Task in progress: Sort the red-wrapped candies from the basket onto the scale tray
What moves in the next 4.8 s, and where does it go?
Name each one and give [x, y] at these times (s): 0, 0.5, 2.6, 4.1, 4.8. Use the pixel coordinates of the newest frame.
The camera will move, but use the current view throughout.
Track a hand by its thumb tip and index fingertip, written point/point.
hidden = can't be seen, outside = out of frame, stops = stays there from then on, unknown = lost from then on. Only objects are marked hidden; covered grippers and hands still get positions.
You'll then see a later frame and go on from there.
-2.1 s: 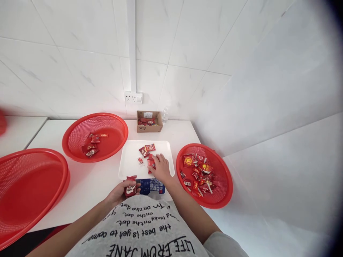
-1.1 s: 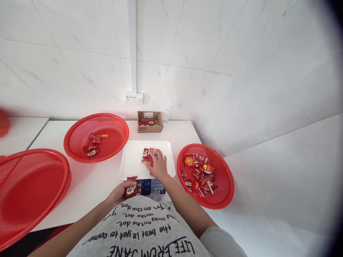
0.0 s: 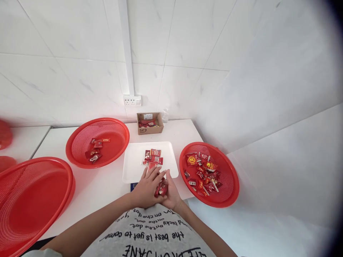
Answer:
red plastic basket: [33, 203] [33, 203] hidden [86, 174] [86, 174]
handful of red candies: [161, 188] [164, 191] [201, 190] [197, 181] [195, 181]
plain red candy packet: [152, 167] [152, 167] [152, 167] [151, 167] [82, 179]
left hand: [164, 199]/[167, 173] [171, 204]/[168, 172] unknown
right hand: [167, 168]/[151, 173] [160, 177]/[155, 179] [201, 177]/[202, 176] [191, 177]/[195, 174] [190, 177]/[194, 174]

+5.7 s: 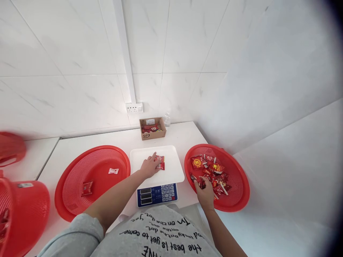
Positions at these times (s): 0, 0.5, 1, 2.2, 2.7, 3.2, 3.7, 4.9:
handful of red candies: [201, 183] [201, 183] [201, 183] [195, 178] [166, 191] [170, 193] [165, 194] [165, 196]
small bunch of red candies: [160, 162] [158, 163] [129, 158] [112, 168] stops
red candy with white logo: hidden hidden hidden hidden [161, 177] [149, 155] stops
left hand: [158, 169]/[161, 164] [155, 168]/[159, 164] [125, 162]/[125, 155] [141, 174]/[142, 168] [163, 180]/[164, 177] [149, 166]/[146, 165] [167, 203]/[172, 189] [162, 190]/[164, 184]
right hand: [196, 180]/[199, 177] [196, 180]/[199, 177] [196, 180]/[199, 177] [188, 175]/[189, 172] [166, 174]/[161, 179] [166, 179]/[163, 181] [165, 175]/[162, 180] [162, 180]/[155, 184]

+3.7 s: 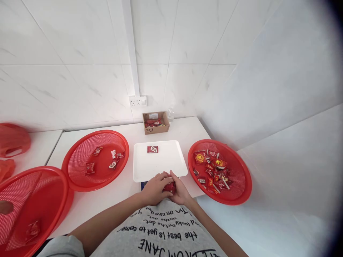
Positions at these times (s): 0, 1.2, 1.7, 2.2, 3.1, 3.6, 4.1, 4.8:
handful of red candies: [169, 187] [169, 189] [164, 186] [172, 180] [138, 180] [142, 158] [151, 160] [172, 179]
red candy with white logo: hidden [151, 164] [151, 164] [153, 165] [148, 158] [149, 158] [157, 160] hidden
red candy with white logo: hidden hidden [157, 174] [162, 155] [161, 155] [163, 165] [171, 165] hidden
left hand: [172, 196]/[176, 182] [166, 183]/[169, 177] [161, 174]/[158, 173] [150, 168]/[156, 161] [142, 177]/[142, 176] [149, 162]/[151, 157] [160, 165]/[155, 161] [176, 175]/[175, 176]
right hand: [169, 169]/[166, 174] [167, 173]/[160, 177] [160, 177]/[161, 180] [166, 165]/[165, 167] [162, 162]/[160, 155] [166, 168]/[163, 163] [170, 166]/[169, 161] [185, 173]/[183, 163]

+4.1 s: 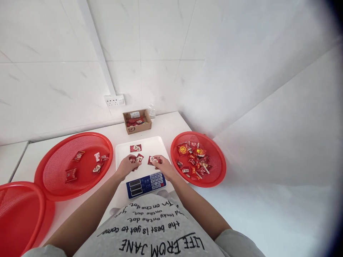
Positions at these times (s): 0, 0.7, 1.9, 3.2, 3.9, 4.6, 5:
handful of red candies: [133, 159] [154, 175] [152, 190] [135, 186] [130, 181] [137, 178] [142, 179]
red and yellow candy packet: hidden hidden [174, 155] [139, 156] [135, 155] [140, 166] [140, 166]
left hand: [142, 163]/[138, 159] [157, 170]/[157, 171] [155, 181]/[153, 185] [138, 176]/[138, 181] [132, 172]/[133, 176] [144, 177]/[140, 176] [150, 178]/[149, 177]
right hand: [152, 162]/[152, 158] [166, 166]/[164, 157] [175, 152]/[173, 149] [156, 154]/[152, 153] [133, 163]/[132, 152] [144, 171]/[141, 169] [150, 172]/[154, 176]

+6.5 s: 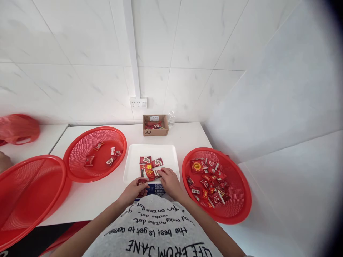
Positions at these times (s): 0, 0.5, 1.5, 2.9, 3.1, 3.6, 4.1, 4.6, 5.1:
handful of red candies: [142, 186] [141, 181] [149, 195] [151, 195] [151, 195] [153, 194] [158, 196] [161, 200] [162, 202]
left hand: [150, 183]/[147, 181] [149, 179]/[147, 176] [155, 199]/[155, 193] [158, 199]/[156, 195] [159, 198]/[157, 195] [162, 197]/[159, 193] [166, 199]/[163, 196] [170, 204]/[166, 200] [170, 205]/[167, 201]
right hand: [161, 178]/[156, 173] [169, 176]/[166, 172] [197, 194]/[198, 193] [212, 184]/[213, 176] [209, 186]/[212, 178] unknown

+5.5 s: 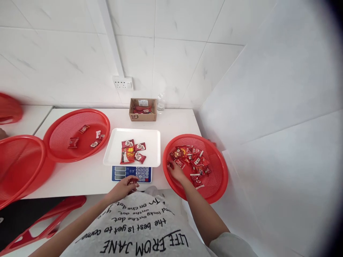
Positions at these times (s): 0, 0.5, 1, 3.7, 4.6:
handful of red candies: [132, 182] [128, 179] [116, 173] hidden hidden
red candy with white logo: [128, 143] [128, 143] [128, 143] [128, 143] [101, 138]
red and yellow candy packet: [128, 155] [128, 155] [128, 155] [128, 155] [96, 142]
handful of mixed red candies: [175, 168] [170, 168] [159, 173] [180, 174] [176, 173]
left hand: [139, 185]/[139, 181] [135, 182]/[136, 178] [121, 169]/[122, 167] [105, 152]/[109, 142] [96, 137]/[99, 134]

